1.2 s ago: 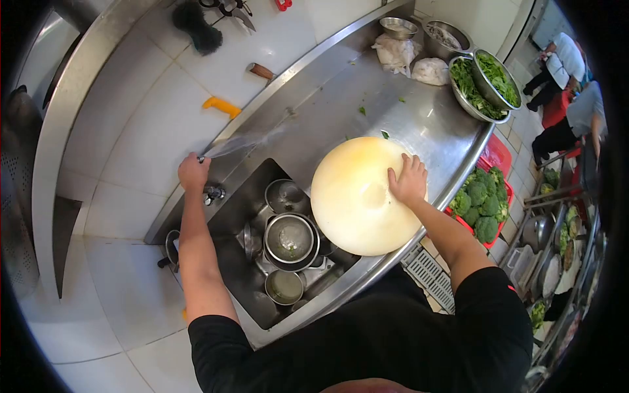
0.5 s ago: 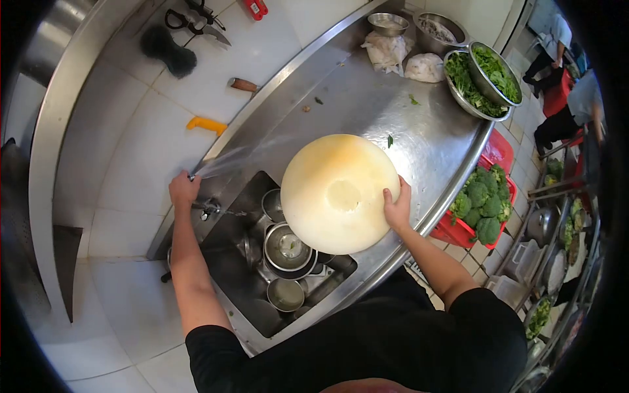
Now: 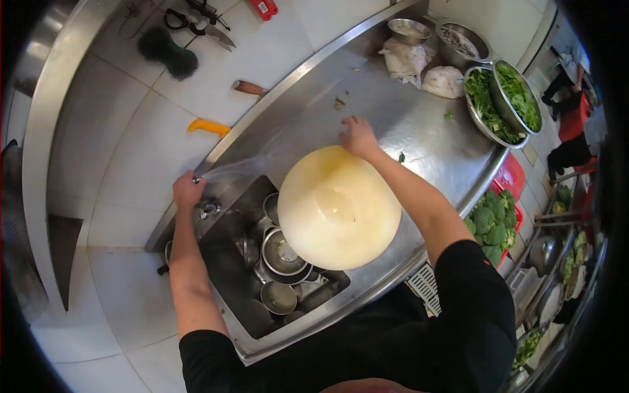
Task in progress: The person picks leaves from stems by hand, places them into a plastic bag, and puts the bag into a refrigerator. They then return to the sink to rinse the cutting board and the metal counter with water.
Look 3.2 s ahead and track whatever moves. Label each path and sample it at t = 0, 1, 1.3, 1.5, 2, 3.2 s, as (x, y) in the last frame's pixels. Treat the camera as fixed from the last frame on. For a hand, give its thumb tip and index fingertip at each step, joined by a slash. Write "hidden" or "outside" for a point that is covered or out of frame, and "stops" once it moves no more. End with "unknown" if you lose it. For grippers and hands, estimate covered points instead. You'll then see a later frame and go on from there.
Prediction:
green leaf scraps: (401, 157) (401, 157) (401, 157) (401, 157) (424, 181) (409, 193)
left hand: (203, 180)/(193, 180) (205, 185)/(196, 184) (206, 189)/(197, 189) (205, 192)/(196, 192) (207, 194)/(198, 193) (209, 197)/(199, 196)
right hand: (345, 135)/(349, 122) (368, 114)/(368, 109) (362, 118)/(357, 106) (366, 145)/(357, 136) (410, 156)/(405, 155) (426, 195)/(414, 186)

